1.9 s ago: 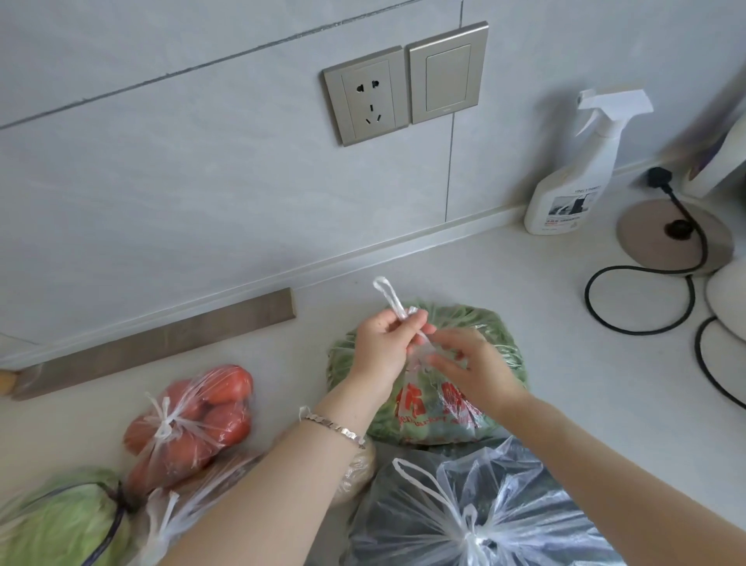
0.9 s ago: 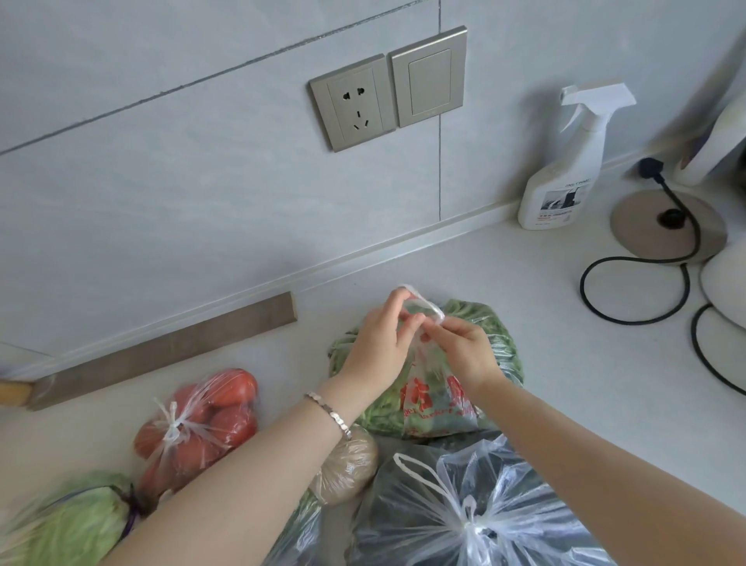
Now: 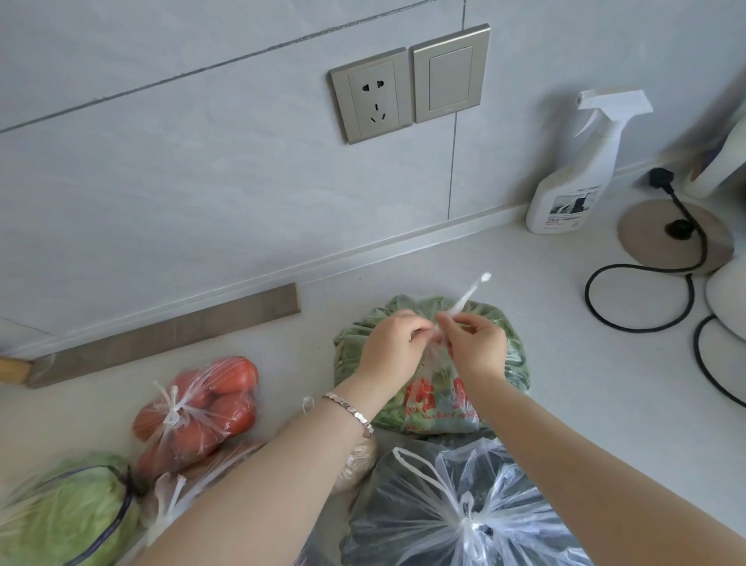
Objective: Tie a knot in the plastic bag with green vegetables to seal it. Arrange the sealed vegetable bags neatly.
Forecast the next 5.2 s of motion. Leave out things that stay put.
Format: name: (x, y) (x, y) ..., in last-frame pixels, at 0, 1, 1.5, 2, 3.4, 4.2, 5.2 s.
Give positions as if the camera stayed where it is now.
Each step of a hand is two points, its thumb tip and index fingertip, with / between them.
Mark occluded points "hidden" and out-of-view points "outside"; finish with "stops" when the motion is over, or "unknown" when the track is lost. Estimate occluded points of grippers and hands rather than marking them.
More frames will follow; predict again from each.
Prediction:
red-printed bag of green vegetables: (431, 371) (428, 370) (427, 371) (429, 370) (414, 338) stops
bag of cabbages: (68, 516) (68, 516) (68, 516) (68, 516) (68, 516) (12, 539) outside
bag of bright red tomatoes: (195, 414) (195, 414) (195, 414) (195, 414) (195, 414) (177, 429) (24, 438)
left hand: (435, 325)/(436, 325) (428, 328)/(427, 331) (418, 341)/(425, 333) (426, 338)/(428, 338) outside outside outside
right hand: (439, 312)/(440, 322) (420, 332)/(432, 322) (431, 366)/(415, 349) (438, 366)/(441, 358) (117, 476)/(126, 462) (144, 400)/(149, 395) (14, 417)/outside

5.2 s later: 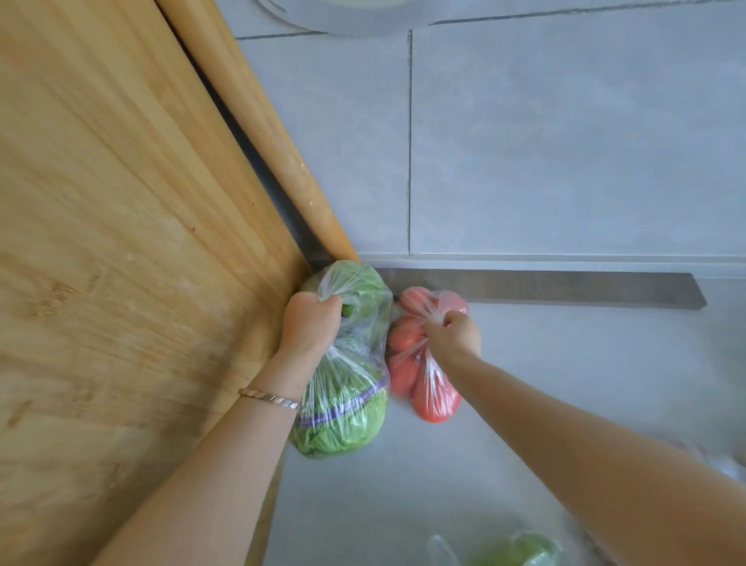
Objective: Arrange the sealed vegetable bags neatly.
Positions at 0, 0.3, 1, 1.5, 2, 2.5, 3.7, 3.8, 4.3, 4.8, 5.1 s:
bag of pinkish red tomatoes: outside outside outside outside outside (389, 477) (403, 456) (404, 460) (386, 452) stops
bag of pale green gourd: outside outside outside outside outside outside (265, 499) stops
bag of carrots: (661, 500) (661, 500) (661, 500) (661, 500) (661, 500) (661, 500) outside outside outside outside outside
left hand: (331, 306)/(318, 312) (326, 307)/(320, 319) outside outside (269, 545)/(265, 544) (269, 525)/(261, 488) (415, 522)/(420, 472) (409, 524)/(418, 484) outside/(356, 531) (417, 548)/(422, 503) outside/(687, 525)
right hand: (436, 328)/(442, 333) (429, 325)/(429, 332) outside outside outside (360, 472)/(391, 463) outside outside outside outside outside

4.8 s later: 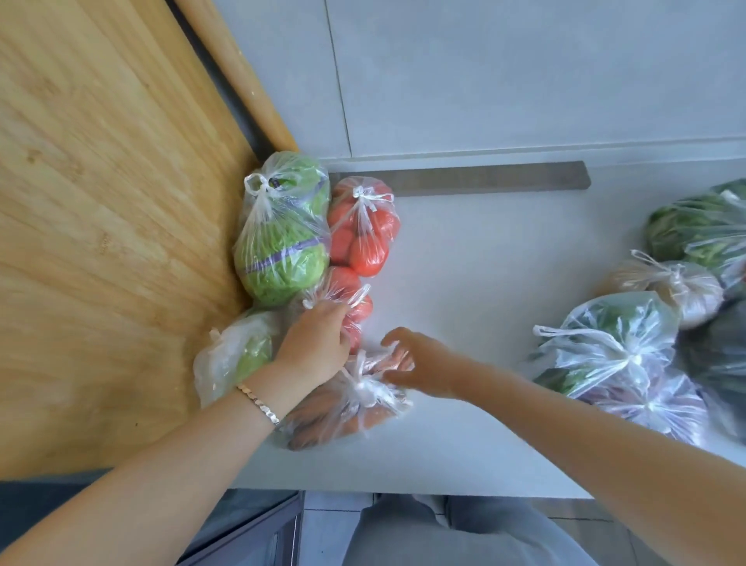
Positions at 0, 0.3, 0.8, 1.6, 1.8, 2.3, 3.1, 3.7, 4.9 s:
red-printed bag of green vegetables: (704, 231) (704, 231) (704, 231) (704, 231) (704, 231) (704, 231) (704, 231) (704, 231) outside
large bag of dark cucumbers: (717, 362) (717, 362) (717, 362) (717, 362) (717, 362) (717, 362) (717, 362) (717, 362) outside
bag of pinkish red tomatoes: (345, 303) (345, 303) (345, 303) (345, 303) (345, 303) (345, 303) (345, 303) (343, 320) hidden
bag of green peppers: (606, 344) (606, 344) (605, 327) (432, 206) (421, 215) stops
bag of red onions: (647, 408) (647, 408) (638, 416) (492, 202) (481, 196) (484, 204) stops
bag of potatoes: (667, 289) (667, 289) (667, 289) (667, 289) (667, 289) (672, 290) (507, 325) (402, 306) hidden
left hand: (342, 329)/(349, 307) (545, 327)/(532, 300) (582, 322)/(567, 318) (423, 192)/(417, 184) (416, 210)/(403, 210) (434, 285)/(439, 249) (389, 252)/(400, 238) (356, 267)/(367, 248) outside
right hand: (382, 373)/(380, 345) (622, 346)/(643, 339) (638, 400)/(628, 376) (506, 187)/(509, 188) (492, 183)/(494, 182) (617, 278)/(631, 256) (496, 298)/(491, 287) (400, 276)/(402, 280) outside

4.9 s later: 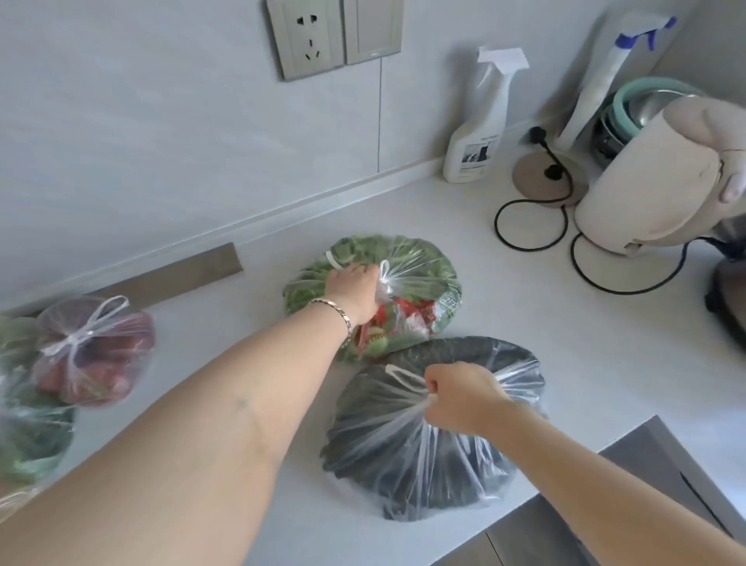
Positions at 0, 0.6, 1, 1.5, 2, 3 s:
red-printed bag of green vegetables: (379, 294) (170, 412) outside outside outside outside
large bag of dark cucumbers: (431, 426) (394, 429) (278, 437) (224, 455) (189, 372) (164, 389)
left hand: (370, 293)/(373, 269) (169, 373)/(168, 385) outside outside (86, 525)/(87, 464) outside
right hand: (441, 401)/(437, 397) (380, 386)/(376, 396) (261, 397)/(252, 404) (208, 411)/(197, 407) (184, 334)/(168, 328) (149, 375)/(157, 388)

